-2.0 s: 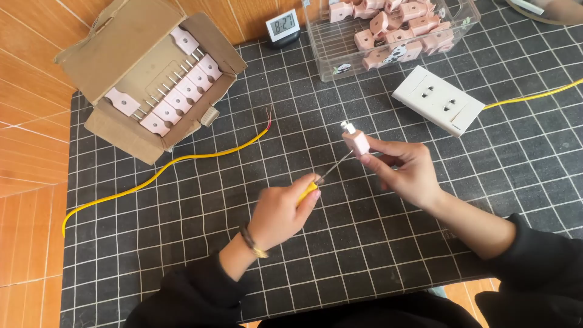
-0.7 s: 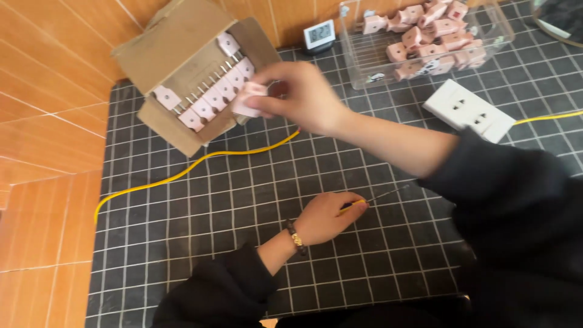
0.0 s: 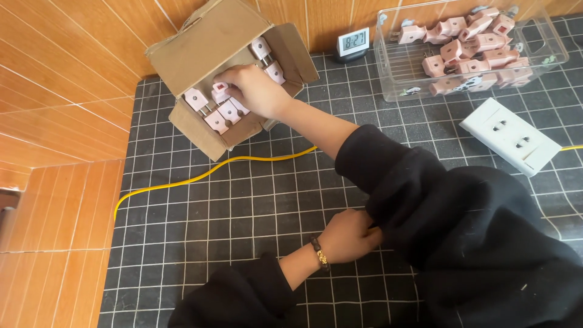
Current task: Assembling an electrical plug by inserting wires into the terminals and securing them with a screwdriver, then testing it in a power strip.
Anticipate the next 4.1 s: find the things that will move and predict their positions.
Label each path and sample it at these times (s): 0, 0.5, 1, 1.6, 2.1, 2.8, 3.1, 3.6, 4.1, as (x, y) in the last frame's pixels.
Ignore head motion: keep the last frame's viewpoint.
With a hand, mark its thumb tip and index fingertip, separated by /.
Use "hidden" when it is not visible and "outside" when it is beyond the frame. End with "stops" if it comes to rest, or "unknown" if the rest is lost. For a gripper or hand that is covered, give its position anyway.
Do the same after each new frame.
yellow-handled screwdriver: hidden hidden (394, 222) (391, 222) (392, 221) (379, 198) (375, 192) (379, 194) (383, 197)
pink electrical plug: (434, 65) (434, 65) (434, 65) (429, 63) (436, 41) (476, 249) (431, 173) (426, 182) (433, 181)
left hand: (382, 229)/(360, 242) (373, 227)/(356, 238) (394, 228)/(392, 223) (391, 224)/(390, 230) (392, 225)/(389, 231) (379, 211)/(377, 188) (374, 199)/(376, 184) (374, 201)/(380, 186) (377, 203)/(386, 192)
right hand: (225, 90)/(212, 80) (222, 93)/(218, 87) (281, 126)/(280, 123) (427, 57)/(427, 56) (420, 51)/(432, 24) (501, 266)/(454, 227) (446, 173)/(423, 152) (437, 185)/(415, 165) (449, 175)/(416, 166)

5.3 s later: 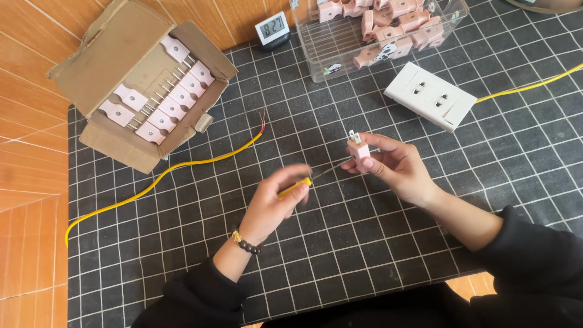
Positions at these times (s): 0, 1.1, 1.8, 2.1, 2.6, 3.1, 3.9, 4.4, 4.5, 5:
left hand: (307, 188)/(310, 169) (301, 183)/(299, 164) (291, 178)/(300, 171) (288, 176)/(298, 170) (306, 183)/(298, 161) (300, 180)/(302, 162) (292, 177)/(299, 166) (307, 184)/(302, 159) (302, 183)/(305, 161) (297, 178)/(304, 170)

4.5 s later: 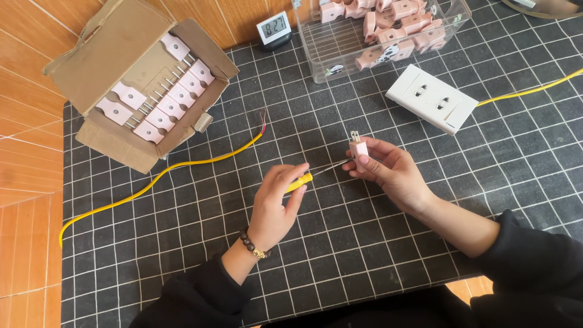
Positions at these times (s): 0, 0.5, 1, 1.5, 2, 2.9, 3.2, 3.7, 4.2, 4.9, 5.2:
yellow-handled screwdriver: (310, 177) (308, 179) (307, 176) (310, 179) (314, 183) (317, 187) (313, 184) (330, 190) stops
left hand: (302, 185)/(306, 163) (297, 180)/(304, 172) (306, 186)/(304, 170) (309, 188)/(308, 174) (312, 189)/(313, 178) (309, 192)/(320, 177) (305, 189)/(317, 173) (319, 202)/(335, 189) stops
right hand: (360, 157)/(354, 140) (359, 158)/(353, 142) (365, 161)/(369, 142) (364, 152)/(356, 139) (361, 153)/(351, 140) (362, 150)/(352, 140) (365, 147)/(354, 139) (366, 147)/(356, 140) (368, 147)/(357, 140) (367, 145)/(357, 136) (365, 148)/(355, 141)

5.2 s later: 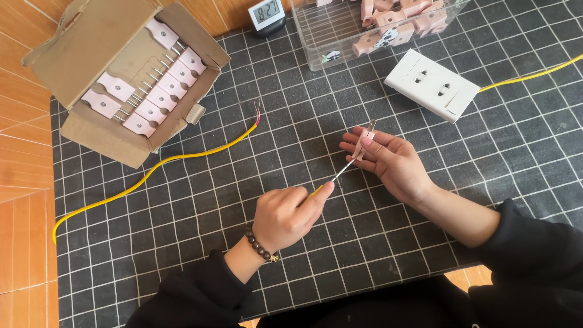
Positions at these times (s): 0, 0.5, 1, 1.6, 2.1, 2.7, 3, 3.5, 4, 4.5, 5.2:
yellow-handled screwdriver: (327, 185) (324, 180) (323, 177) (322, 176) (322, 176) (323, 169) (321, 172) (317, 178) stops
pink electrical plug: (363, 144) (364, 147) (367, 144) (368, 134) (361, 142) (358, 144) (359, 142) (399, 109) (418, 93) (378, 117) (379, 116)
pink plug casing half: hidden (351, 141) (353, 136) (356, 125) (350, 132) (347, 133) (348, 133) (370, 114) (379, 123) (379, 123) hidden
left hand: (318, 196)/(336, 184) (314, 194)/(332, 179) (312, 191)/(329, 177) (313, 190)/(327, 176) (314, 190)/(324, 178) (316, 186)/(324, 170) (314, 188)/(323, 173) stops
right hand: (364, 138)/(354, 131) (366, 139)/(349, 135) (371, 140)/(353, 129) (363, 148)/(363, 118) (359, 153)/(354, 126) (357, 156)/(353, 130) (355, 154)/(353, 128) (403, 100)/(391, 98) (412, 90)/(409, 80) (383, 111)/(391, 104) (375, 129)/(394, 115)

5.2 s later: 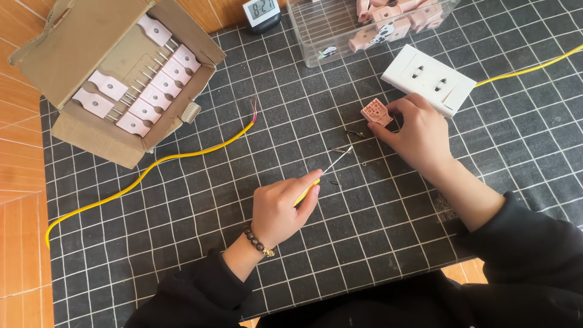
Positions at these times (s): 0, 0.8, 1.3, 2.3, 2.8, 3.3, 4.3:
metal plug prong: (354, 133) (354, 133) (354, 133) (367, 134) (372, 138) (365, 138) (361, 143)
left hand: (316, 190)/(320, 174) (316, 189)/(320, 173) (311, 186)/(315, 170) (309, 187)/(314, 171) (314, 193)/(316, 173) (310, 187)/(317, 171) (291, 173)/(300, 163)
right hand: (372, 126)/(391, 111) (376, 123)/(391, 106) (363, 141)/(360, 130) (368, 132)/(356, 126) (369, 138)/(371, 139) (365, 138)/(360, 134) (360, 146)/(358, 142)

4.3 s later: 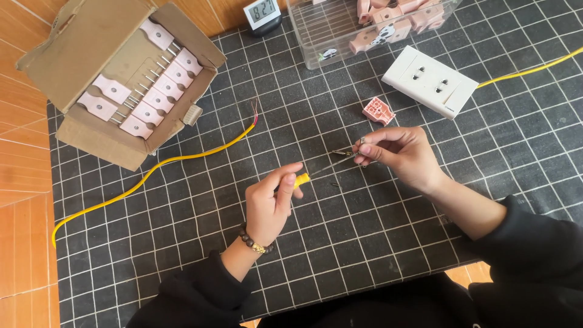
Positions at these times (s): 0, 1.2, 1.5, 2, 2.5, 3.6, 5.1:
metal plug prong: (360, 146) (362, 141) (361, 143) (353, 146) hidden (349, 141) (349, 141)
metal plug prong: (343, 152) (343, 152) (343, 152) (343, 152) (341, 152) (359, 145) (358, 147)
left hand: (290, 176)/(299, 165) (296, 178)/(302, 163) (301, 176)/(299, 157) (290, 173)/(293, 160) (290, 174)/(293, 161) (302, 181)/(302, 168) (297, 179)/(298, 162)
right hand: (359, 149)/(357, 144) (361, 145)/(359, 139) (361, 145)/(358, 141) (354, 146)/(351, 143) (348, 157)/(348, 154) (362, 141)/(355, 139) (360, 148)/(357, 146)

